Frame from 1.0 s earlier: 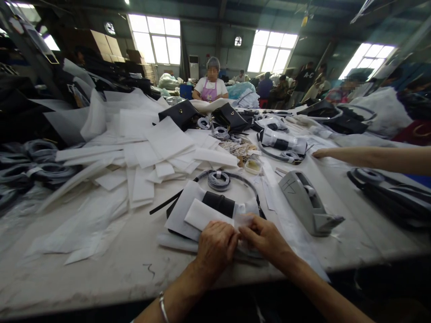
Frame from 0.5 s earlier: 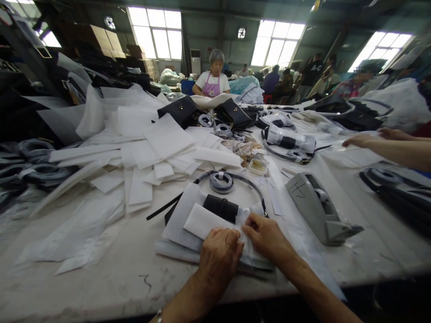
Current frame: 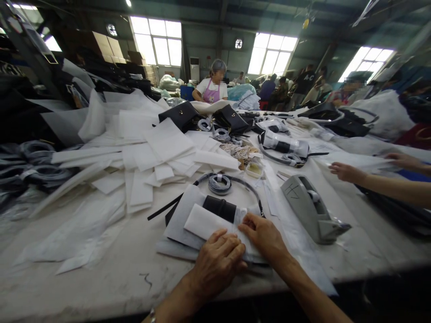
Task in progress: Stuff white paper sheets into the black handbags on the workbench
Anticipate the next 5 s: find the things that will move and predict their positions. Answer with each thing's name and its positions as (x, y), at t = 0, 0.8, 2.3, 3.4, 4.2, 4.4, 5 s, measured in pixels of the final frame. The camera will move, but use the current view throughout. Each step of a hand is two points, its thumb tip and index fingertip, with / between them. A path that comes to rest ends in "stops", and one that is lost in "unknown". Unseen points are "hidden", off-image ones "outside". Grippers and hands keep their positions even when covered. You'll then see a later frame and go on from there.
black handbag with white foam padding: (212, 225) (212, 225) (212, 225) (212, 225) (214, 226) (213, 226) (227, 230)
translucent white paper strip: (242, 222) (243, 226) (243, 226) (243, 226) (242, 221) (243, 215) (259, 225)
left hand: (249, 265)/(248, 249) (245, 260)/(250, 250) (242, 261)/(250, 251) (245, 263)/(248, 252) (209, 241)/(215, 229) (198, 242)/(198, 223) (199, 260)/(207, 247)
right hand: (243, 226)/(246, 230) (339, 205)/(342, 217) (257, 236)/(256, 238) (247, 204)/(244, 205) (217, 262)/(217, 228) (231, 253)/(222, 223) (211, 253)/(209, 228)

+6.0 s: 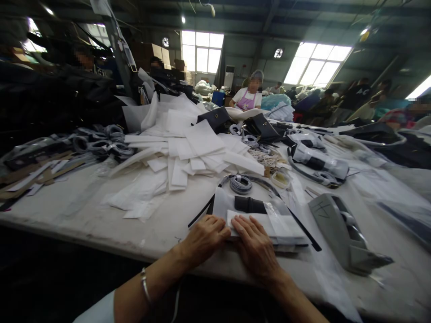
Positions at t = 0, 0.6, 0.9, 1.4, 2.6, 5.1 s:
black handbag with white foam padding: (253, 221) (255, 221) (250, 219) (251, 218) (248, 209) (237, 209)
translucent white paper strip: (279, 223) (281, 221) (279, 215) (279, 211) (285, 211) (254, 208)
left hand: (225, 239)/(226, 236) (222, 227)/(233, 219) (216, 225)/(234, 222) (222, 230)/(238, 224) (224, 218)/(240, 208) (200, 220)/(202, 207)
right hand: (240, 237)/(232, 221) (242, 233)/(231, 221) (257, 238)/(246, 217) (265, 233)/(252, 219) (241, 220)/(238, 206) (281, 205)/(278, 208)

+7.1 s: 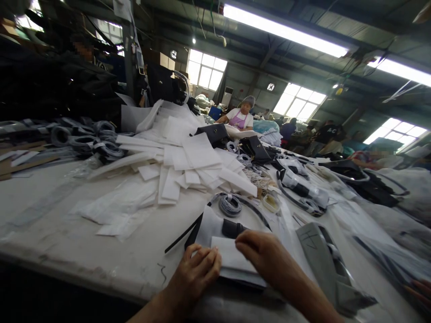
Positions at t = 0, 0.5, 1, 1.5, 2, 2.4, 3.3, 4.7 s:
black handbag with white foam padding: (230, 251) (232, 244) (244, 258) stops
translucent white paper strip: (214, 223) (218, 212) (222, 203) (217, 227) (219, 245) (218, 240) (219, 242) (220, 247)
left hand: (213, 271)/(223, 259) (210, 269)/(222, 260) (210, 269)/(223, 258) (213, 272)/(224, 259) (211, 269)/(219, 263) (212, 269)/(220, 261) (212, 270)/(219, 266) (214, 277)/(214, 275)

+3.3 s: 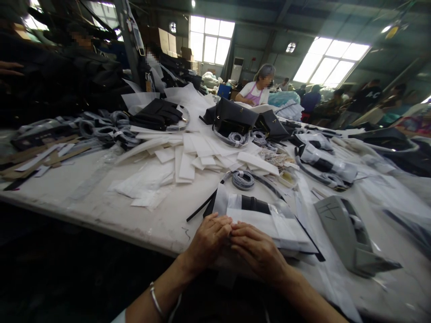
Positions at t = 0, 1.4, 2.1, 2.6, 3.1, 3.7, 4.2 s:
translucent white paper strip: (233, 211) (234, 215) (234, 211) (235, 214) (234, 218) (229, 266) (228, 273)
left hand: (228, 233)/(234, 230) (230, 238)/(230, 237) (232, 239)/(233, 239) (228, 242)/(232, 240) (231, 237)/(235, 238) stops
right hand: (238, 242)/(229, 242) (235, 237)/(235, 243) (235, 236)/(236, 241) (235, 238)/(236, 243) (243, 259)/(236, 254) (241, 267)/(226, 264) (242, 269)/(225, 269)

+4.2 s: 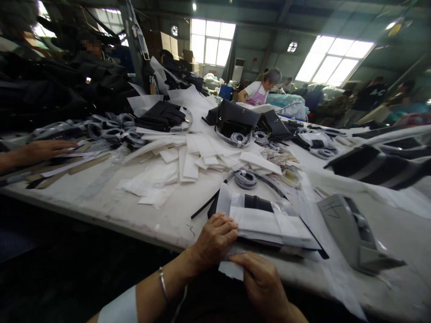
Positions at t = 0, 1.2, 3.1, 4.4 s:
translucent white paper strip: (232, 266) (238, 206) stops
left hand: (233, 234)/(238, 237) (242, 234)/(246, 220) (245, 240)/(248, 224) (244, 234)/(247, 222)
right hand: (245, 263)/(229, 262) (239, 208)/(241, 211) (326, 236)/(329, 247) (235, 199)/(235, 180)

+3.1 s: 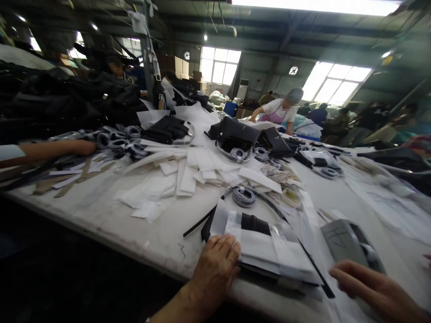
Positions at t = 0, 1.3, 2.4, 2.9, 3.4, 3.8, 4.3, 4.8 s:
black handbag with white foam padding: (257, 242) (257, 242) (256, 250) (251, 226) (248, 211) (248, 207) (250, 204) (240, 212)
translucent white paper strip: (234, 228) (232, 230) (236, 238) hidden hidden hidden hidden hidden
left hand: (238, 267)/(243, 247) (238, 259)/(241, 246) (221, 222)/(224, 220) (221, 195)/(217, 203) (221, 196)/(219, 204) (221, 196)/(219, 203) (220, 195)/(219, 202) (221, 187)/(221, 193)
right hand: (328, 270)/(333, 284) (232, 218)/(233, 197) (262, 277)/(253, 246) (285, 181)/(284, 184) (279, 176)/(277, 179) (272, 178)/(275, 179) (287, 161)/(287, 161) (278, 149)/(280, 148)

